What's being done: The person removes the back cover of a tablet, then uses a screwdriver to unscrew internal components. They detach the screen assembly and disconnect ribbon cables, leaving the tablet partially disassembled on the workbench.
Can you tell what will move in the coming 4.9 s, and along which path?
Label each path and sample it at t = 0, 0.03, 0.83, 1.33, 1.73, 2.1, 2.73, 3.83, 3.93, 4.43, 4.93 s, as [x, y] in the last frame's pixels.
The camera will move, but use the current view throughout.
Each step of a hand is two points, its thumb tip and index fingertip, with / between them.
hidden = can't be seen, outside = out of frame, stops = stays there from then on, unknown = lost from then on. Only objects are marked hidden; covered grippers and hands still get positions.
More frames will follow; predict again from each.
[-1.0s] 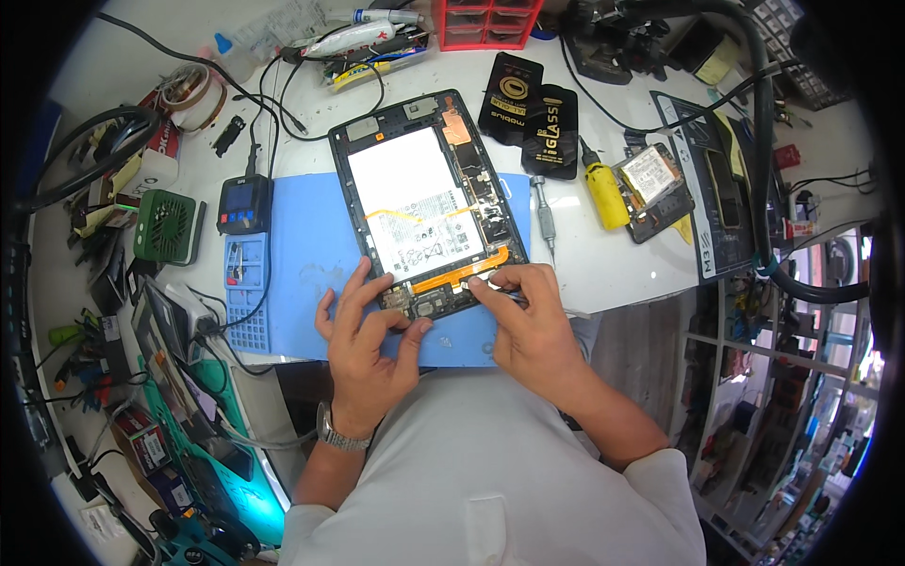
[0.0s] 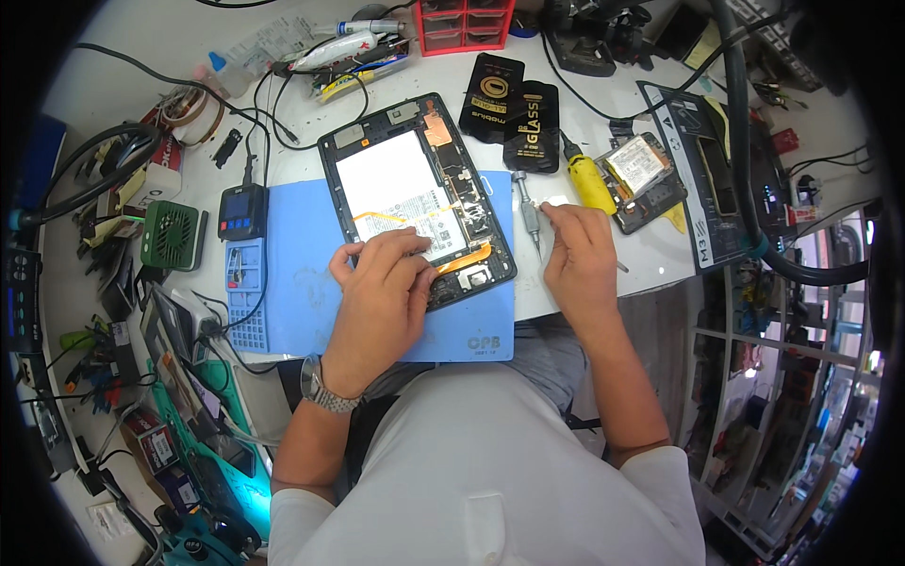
small circuit board: [454, 283] [454, 283] [454, 283] [439, 298] [440, 296] [441, 295] [441, 296] [435, 254] [432, 257] [431, 260] [427, 267]
left hand: [427, 277]/[427, 269] [427, 278]/[427, 269] [408, 312]/[413, 301] [411, 318]/[414, 307] [410, 317]/[413, 306] [412, 316]/[414, 306] [411, 317]/[414, 303] [421, 271]/[411, 249] stops
right hand: [561, 228]/[548, 206] [561, 228]/[549, 206] [480, 303]/[468, 292] [468, 302]/[456, 287] [469, 300]/[463, 284] [480, 306]/[464, 282] [473, 303]/[467, 290] [438, 268]/[445, 248] [438, 276]/[445, 260] [442, 280]/[451, 265] [437, 293]/[434, 283]

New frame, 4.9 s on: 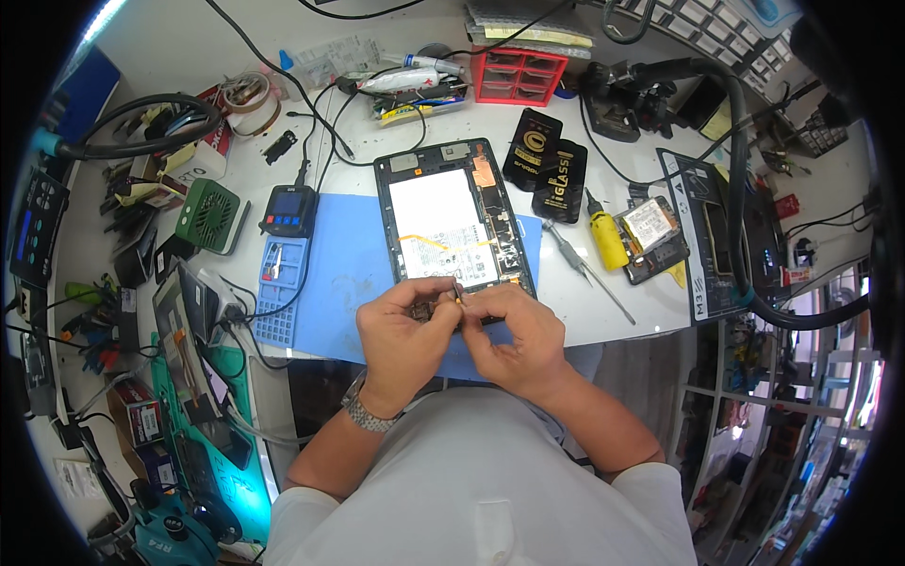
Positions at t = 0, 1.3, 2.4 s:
small circuit board: [458, 293] [458, 293] [496, 288]
left hand: [450, 293]/[449, 280] [444, 293]/[447, 280] [486, 311]/[489, 292]
right hand: [469, 315]/[471, 304] [470, 307]/[477, 296] [501, 292]/[499, 266]

